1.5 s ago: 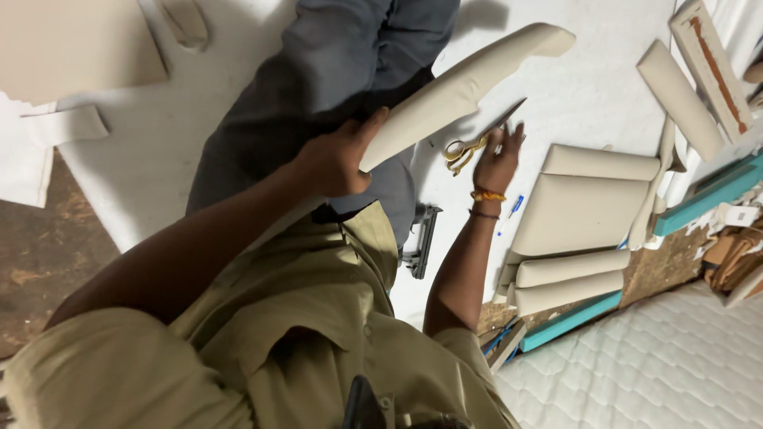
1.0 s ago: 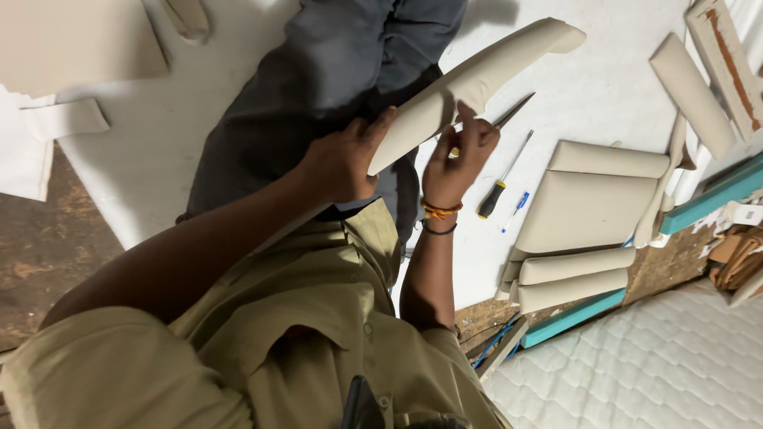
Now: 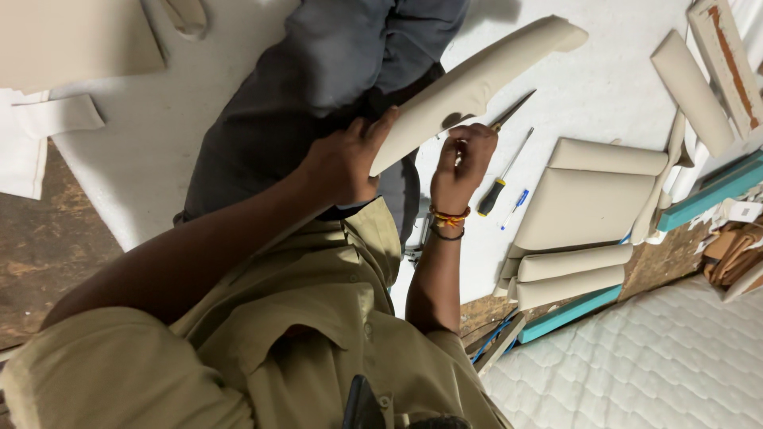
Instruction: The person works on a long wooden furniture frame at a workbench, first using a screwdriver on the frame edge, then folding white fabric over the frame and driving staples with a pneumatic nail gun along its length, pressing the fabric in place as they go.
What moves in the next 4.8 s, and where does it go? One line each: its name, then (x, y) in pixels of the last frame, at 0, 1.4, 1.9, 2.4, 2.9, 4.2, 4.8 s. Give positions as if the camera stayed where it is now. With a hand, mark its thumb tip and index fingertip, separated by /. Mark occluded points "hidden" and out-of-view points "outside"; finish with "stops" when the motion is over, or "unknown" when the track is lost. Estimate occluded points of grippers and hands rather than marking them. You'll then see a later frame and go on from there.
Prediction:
long beige upholstered wooden panel: (391, 145) (386, 144) (384, 140) (357, 152) (371, 151) (391, 179) (400, 178)
left hand: (373, 176)/(393, 105) (371, 174)/(388, 102) (364, 172)/(385, 103) (332, 192)/(347, 122) (419, 154)/(453, 42) (437, 162)/(480, 101) (442, 159)/(481, 85)
right hand: (451, 138)/(455, 132) (516, 120)/(488, 113) (518, 78)/(481, 89) (490, 77)/(455, 69) (479, 93)/(449, 73) (518, 134)/(500, 114) (491, 120)/(475, 106)

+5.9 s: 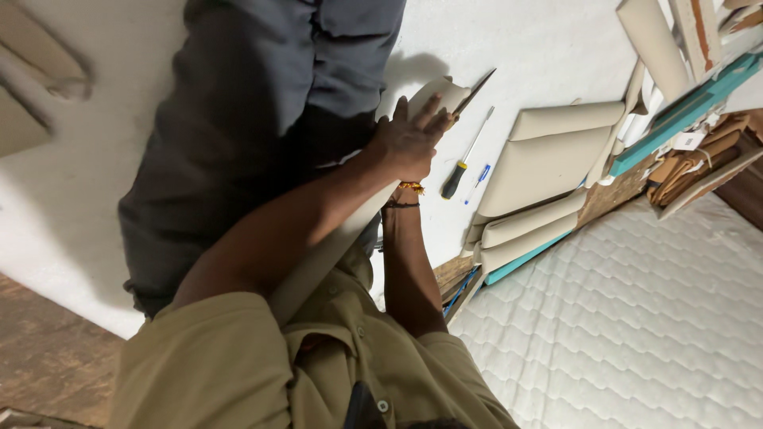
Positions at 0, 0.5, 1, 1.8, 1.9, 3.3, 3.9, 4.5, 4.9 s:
long beige upholstered wooden panel: (358, 217) (338, 202) (328, 199) (328, 198) (328, 198) (330, 192) (329, 200) (320, 242) (330, 240)
gray and red pneumatic staple gun: hidden hidden (384, 222) (439, 167) (439, 165) (430, 176) (387, 209) (365, 259) (365, 259)
left hand: (428, 156)/(445, 115) (411, 124)/(410, 106) (380, 125)/(404, 109) (372, 130)/(390, 122) (369, 130)/(388, 125) (379, 127)/(394, 111) (388, 177)/(385, 112) (363, 228)/(398, 167) (369, 220)/(392, 162)
right hand: (426, 124)/(412, 103) (419, 112)/(401, 94) (365, 228)/(374, 215) (435, 165)/(436, 159) (434, 166)/(434, 157) (421, 179)/(422, 170) (373, 212)/(378, 205) (423, 160)/(391, 145) (431, 158)/(405, 142)

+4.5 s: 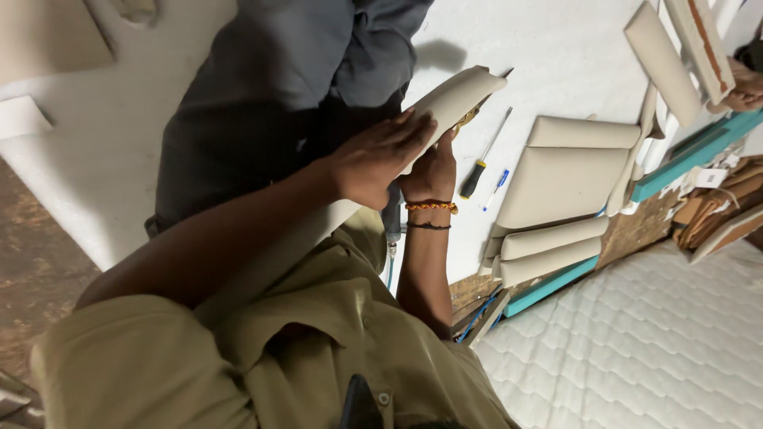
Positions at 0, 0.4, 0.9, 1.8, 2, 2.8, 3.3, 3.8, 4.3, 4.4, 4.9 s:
long beige upholstered wooden panel: (343, 207) (352, 212) (351, 200) (368, 205) (363, 199) (344, 178) (350, 174) stops
gray and red pneumatic staple gun: (392, 217) (392, 217) hidden hidden hidden (412, 193) (434, 199) (452, 146) (473, 164) (463, 176) (453, 165)
left hand: (389, 192)/(430, 122) (395, 186)/(423, 121) (393, 181)/(410, 107) (437, 150)/(453, 116) (437, 131)/(456, 105) (390, 123)/(413, 105) (389, 128)/(406, 122) (391, 127)/(405, 125) (388, 126)/(409, 119) (394, 128)/(408, 121) (385, 125)/(408, 115)
right hand: (452, 131)/(420, 120) (457, 138)/(432, 126) (426, 123)/(428, 115) (423, 123)/(415, 111) (415, 110)/(413, 100) (412, 185)/(421, 193) (424, 206)/(429, 205) (447, 169)/(448, 158) (458, 183)/(462, 175) (450, 196)/(454, 183) (440, 189)/(442, 173)

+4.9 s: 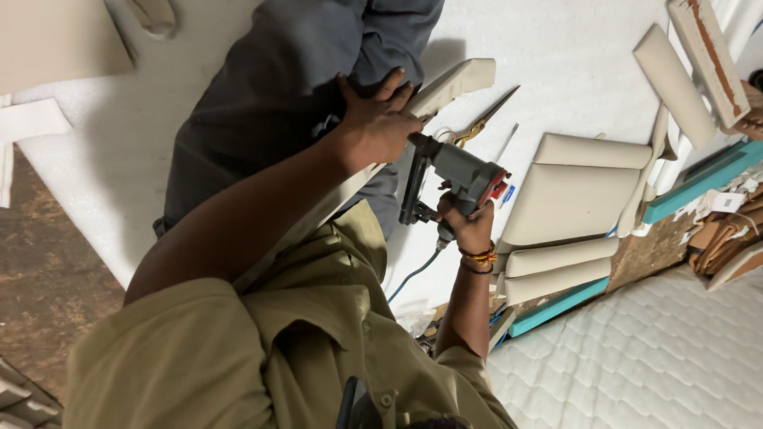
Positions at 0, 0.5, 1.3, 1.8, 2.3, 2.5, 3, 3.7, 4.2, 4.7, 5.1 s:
long beige upholstered wooden panel: (355, 182) (355, 181) (337, 183) (350, 173) (357, 165) (360, 168) (359, 157) (365, 166) (368, 153) (366, 145) (369, 146)
gray and red pneumatic staple gun: (453, 179) (445, 171) (416, 217) (413, 207) stops
left hand: (390, 139)/(413, 129) (391, 140)/(414, 124) (367, 189)/(362, 154) (340, 189)/(369, 122) (341, 195)/(375, 132) (337, 198)/(374, 136) (371, 180)/(379, 95) (373, 175)/(398, 100) (382, 165)/(406, 66) (373, 158)/(433, 109) (411, 67)/(427, 34)
right hand: (443, 204)/(445, 187) (438, 195)/(442, 185) (403, 225)/(407, 222) (396, 165)/(407, 133) (487, 91)/(479, 73) (540, 98)/(537, 85) (444, 117)/(410, 108) (454, 130)/(425, 117) (442, 105)/(415, 92) (421, 105)/(416, 92) (440, 110)/(405, 103)

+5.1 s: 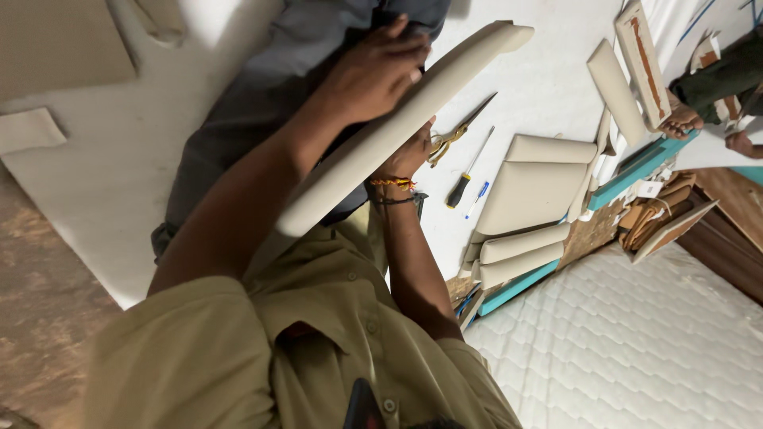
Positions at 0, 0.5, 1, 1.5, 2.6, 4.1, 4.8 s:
long beige upholstered wooden panel: (370, 150) (358, 165) (348, 143) (347, 147) (352, 146) (357, 150) (375, 155)
gray and red pneumatic staple gun: (420, 205) (420, 205) (420, 205) (420, 205) (431, 158) (417, 204) (420, 214)
left hand: (414, 78)/(429, 49) (421, 133)/(440, 106) (388, 129)/(411, 107) (370, 128)/(401, 104) (376, 125)/(383, 120) (371, 126)/(362, 93) (374, 192)/(384, 113)
right hand: (435, 118)/(402, 109) (409, 126)/(401, 113) (410, 109)/(384, 97) (412, 184)/(407, 191) (413, 180)/(415, 178) (397, 217)/(410, 212) (436, 123)/(400, 113)

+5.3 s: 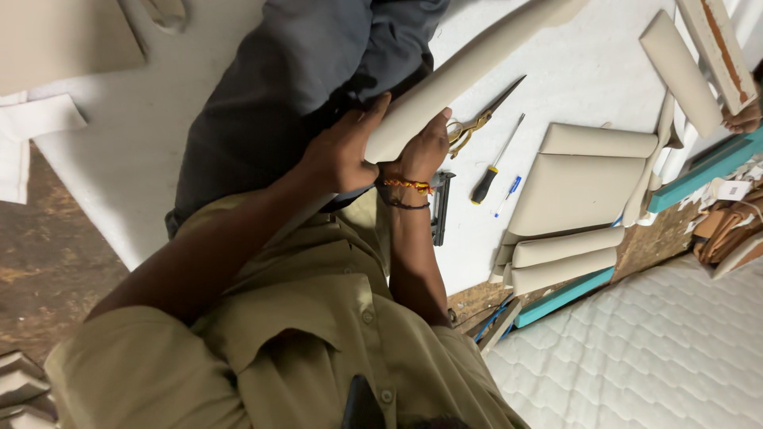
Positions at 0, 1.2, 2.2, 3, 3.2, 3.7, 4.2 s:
long beige upholstered wooden panel: (381, 143) (376, 121) (381, 122) (377, 124) (376, 125) (375, 123) (361, 135)
gray and red pneumatic staple gun: (439, 205) (439, 205) (423, 197) (448, 146) (447, 150) (426, 159) (469, 189)
left hand: (368, 166)/(380, 93) (409, 96)/(423, 60) (384, 120)/(412, 86) (383, 123)/(413, 85) (387, 123)/(418, 83) (384, 127)/(420, 79) (351, 168)/(355, 90)
right hand: (450, 110)/(411, 107) (423, 98)/(397, 98) (399, 198)/(411, 204) (434, 172)/(435, 171) (434, 180)/(435, 179) (424, 187)/(427, 182) (452, 215)/(455, 212)

